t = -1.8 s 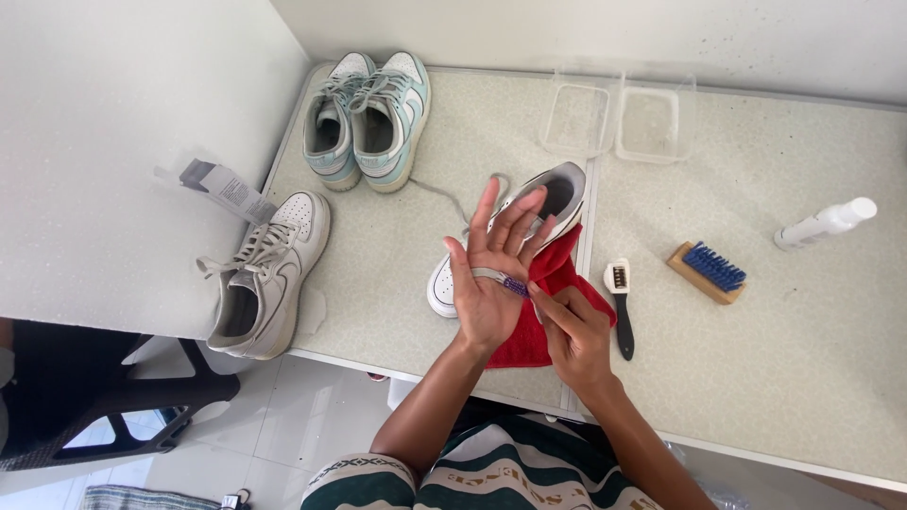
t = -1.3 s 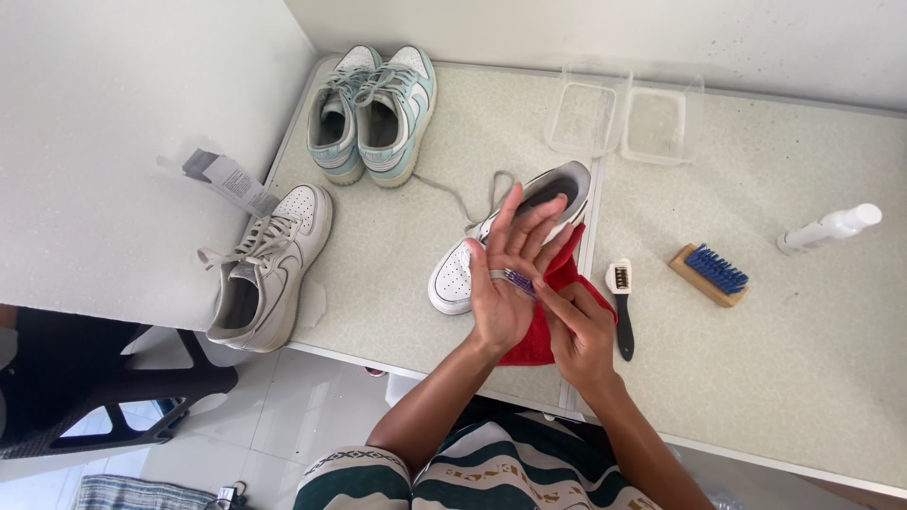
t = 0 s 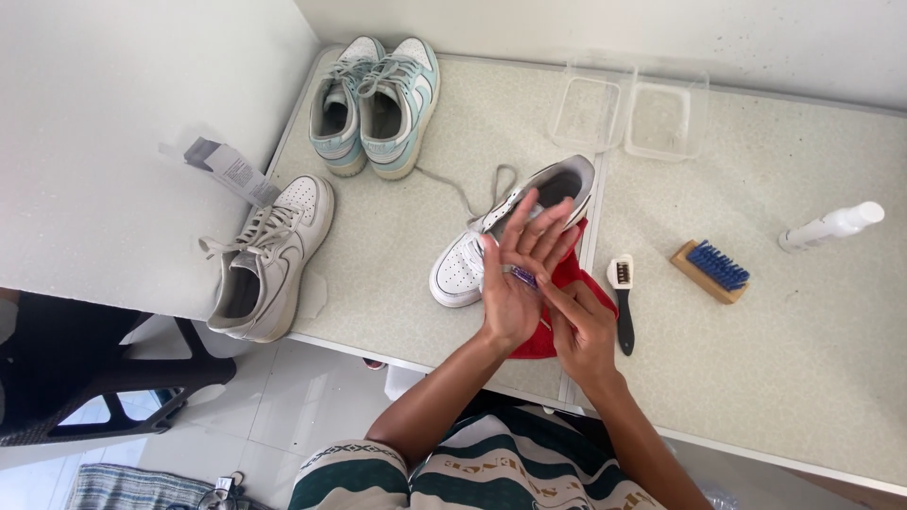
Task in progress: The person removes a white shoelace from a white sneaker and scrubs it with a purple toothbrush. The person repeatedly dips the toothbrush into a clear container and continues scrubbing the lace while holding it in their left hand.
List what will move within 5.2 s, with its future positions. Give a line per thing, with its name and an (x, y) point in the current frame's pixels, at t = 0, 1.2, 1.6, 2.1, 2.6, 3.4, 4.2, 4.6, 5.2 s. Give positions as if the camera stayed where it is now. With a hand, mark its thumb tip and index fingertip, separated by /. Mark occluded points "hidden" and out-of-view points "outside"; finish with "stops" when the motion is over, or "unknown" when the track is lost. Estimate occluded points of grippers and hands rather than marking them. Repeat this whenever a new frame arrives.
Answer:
purple toothbrush: (531, 280) (567, 276) (525, 289) (516, 284) (529, 290) (522, 286) (523, 286) (539, 288) (520, 285)
off-white shoelace: (507, 269) (492, 264) (483, 268) (500, 272) (493, 272) (495, 268) (495, 265) (490, 265) (497, 271)
left hand: (476, 238)/(531, 188) (447, 217)/(502, 172) (439, 218)/(494, 172) (474, 228)/(536, 186) (454, 222)/(515, 170) (462, 219)/(519, 169) (460, 221)/(511, 170) (443, 218)/(493, 163) (466, 227)/(528, 174)
right hand: (554, 301)/(539, 280) (582, 301)/(572, 266) (548, 309)/(528, 291) (545, 301)/(521, 284) (552, 306)/(529, 290) (544, 302)/(525, 283) (547, 304)/(528, 283) (556, 309)/(542, 289) (541, 303)/(525, 285)

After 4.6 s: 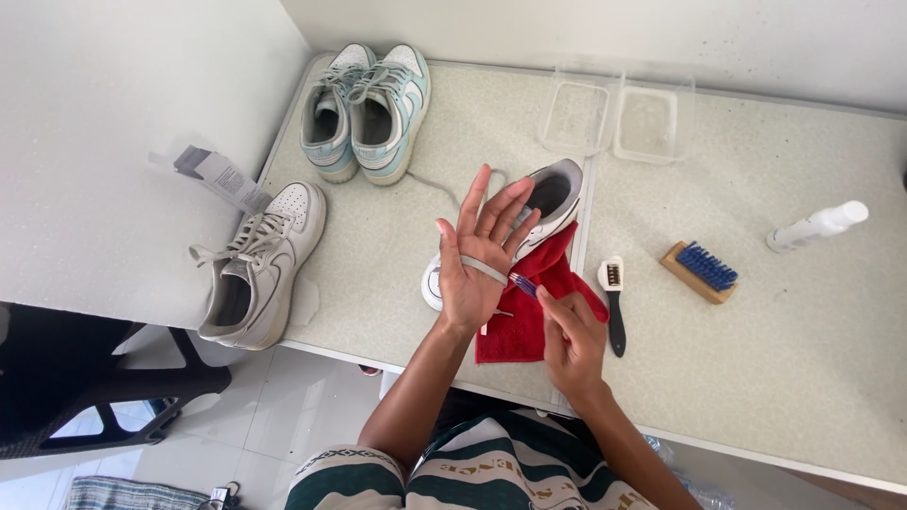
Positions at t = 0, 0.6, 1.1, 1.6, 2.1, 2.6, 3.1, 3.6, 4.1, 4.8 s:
purple toothbrush: (533, 290) (514, 288) (518, 294) (534, 298) (532, 300) (531, 302) (624, 218) (651, 141) (667, 133) (547, 271)
off-white shoelace: (483, 268) (490, 274) (491, 276) (497, 279) (485, 272) (486, 271) (479, 274) (475, 288) (489, 281) (526, 254)
left hand: (435, 222)/(484, 166) (458, 230)/(519, 177) (458, 231)/(520, 180) (454, 231)/(513, 178) (437, 224)/(494, 174) (433, 225)/(488, 172) (432, 225)/(487, 178) (427, 232)/(491, 196) (449, 224)/(510, 194) (503, 206)/(564, 171)
right hand: (550, 311)/(536, 291) (535, 305)/(519, 287) (533, 313)/(516, 299) (551, 319)/(536, 303) (549, 321)/(535, 303) (551, 321)/(533, 306) (637, 248)/(630, 220) (656, 162)/(654, 148) (675, 161)/(667, 135) (565, 296)/(557, 271)

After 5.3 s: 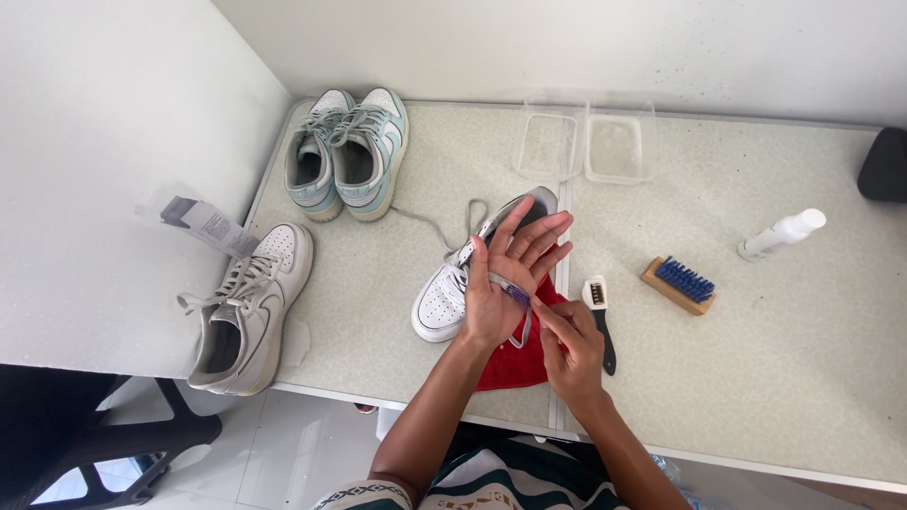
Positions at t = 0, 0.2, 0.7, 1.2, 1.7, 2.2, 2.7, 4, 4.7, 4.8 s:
purple toothbrush: (526, 300) (527, 301) (523, 303) (538, 300) (528, 294) (512, 294) (516, 309) (521, 318) (631, 135) (623, 132)
off-white shoelace: (499, 280) (501, 281) (506, 289) (498, 278) (497, 276) (490, 283) (480, 286) (472, 290) (471, 300) (466, 301)
left hand: (469, 236)/(529, 195) (478, 238)/(530, 200) (478, 245)/(540, 205) (457, 232)/(513, 191) (464, 235)/(521, 196) (459, 241)/(519, 199) (435, 241)/(493, 200) (428, 253)/(481, 204) (421, 267)/(475, 216) (414, 268)/(470, 216)
right hand: (547, 317)/(532, 301) (546, 320)/(533, 301) (539, 319)/(526, 305) (555, 316)/(543, 302) (540, 313)/(530, 295) (525, 313)/(514, 298) (529, 325)/(519, 309) (537, 333)/(524, 315) (641, 151)/(635, 141) (633, 148)/(629, 137)

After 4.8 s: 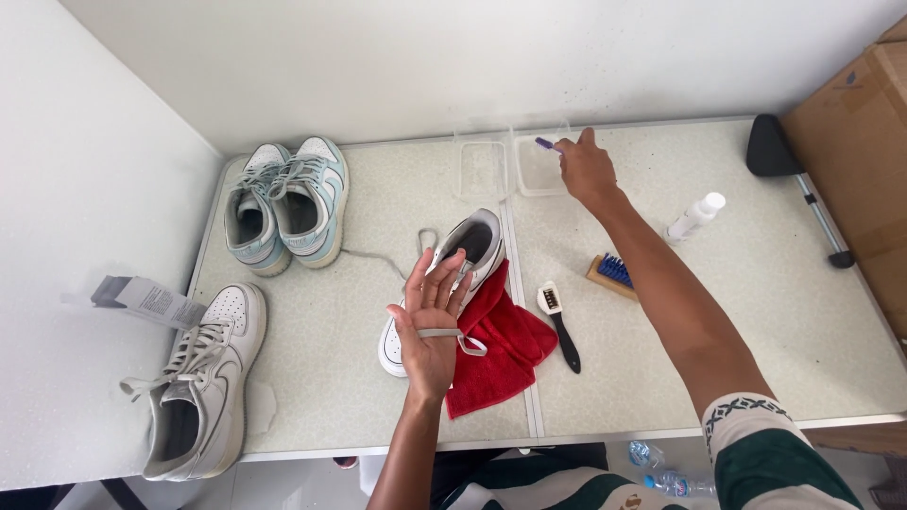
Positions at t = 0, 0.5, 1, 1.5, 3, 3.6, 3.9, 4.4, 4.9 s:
purple toothbrush: (553, 146) (552, 152) (549, 172) (558, 194) (481, 316) (458, 314) (483, 322) (468, 323) (469, 320)
off-white shoelace: (439, 333) (431, 326) (436, 322) (443, 291) (431, 307) (430, 306) (427, 307) (436, 309) (436, 310)
left hand: (382, 311)/(428, 250) (378, 302)/(420, 247) (383, 297)/(425, 243) (384, 260)/(433, 212) (374, 277)/(430, 223) (386, 280)/(445, 228) (370, 279)/(424, 227) (394, 281)/(451, 232) (392, 281)/(456, 229)
right hand: (564, 159)/(558, 150) (564, 165)/(556, 160) (562, 198)/(552, 178) (568, 218)/(563, 187) (501, 329)/(484, 314) (480, 326)/(463, 315) (499, 336)/(485, 323) (488, 336)/(471, 321) (488, 330)/(470, 317)

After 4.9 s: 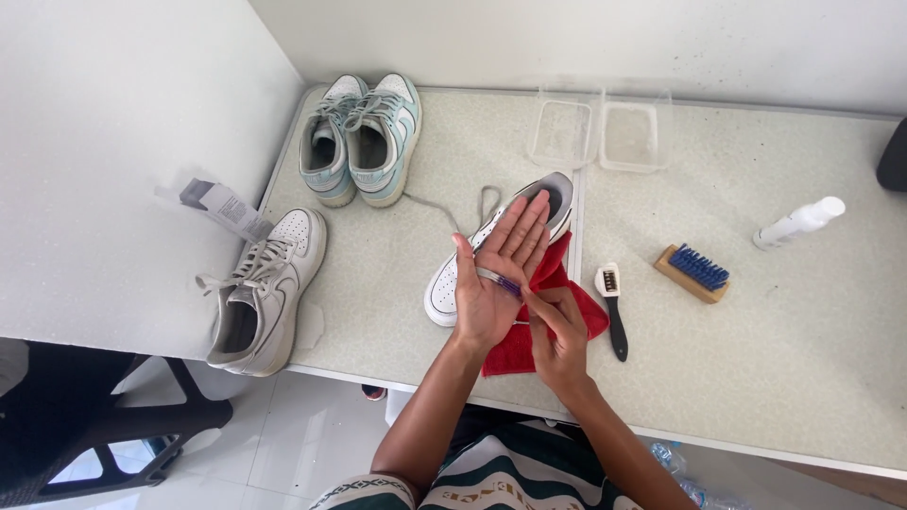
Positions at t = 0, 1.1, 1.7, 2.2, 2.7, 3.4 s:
off-white shoelace: (488, 273) (476, 264) (489, 266) (468, 272) (482, 276) (477, 281)
left hand: (449, 235)/(524, 194) (422, 223)/(501, 174) (449, 227)/(531, 187) (410, 229)/(482, 184) (435, 236)/(509, 196) (432, 245)/(507, 204)

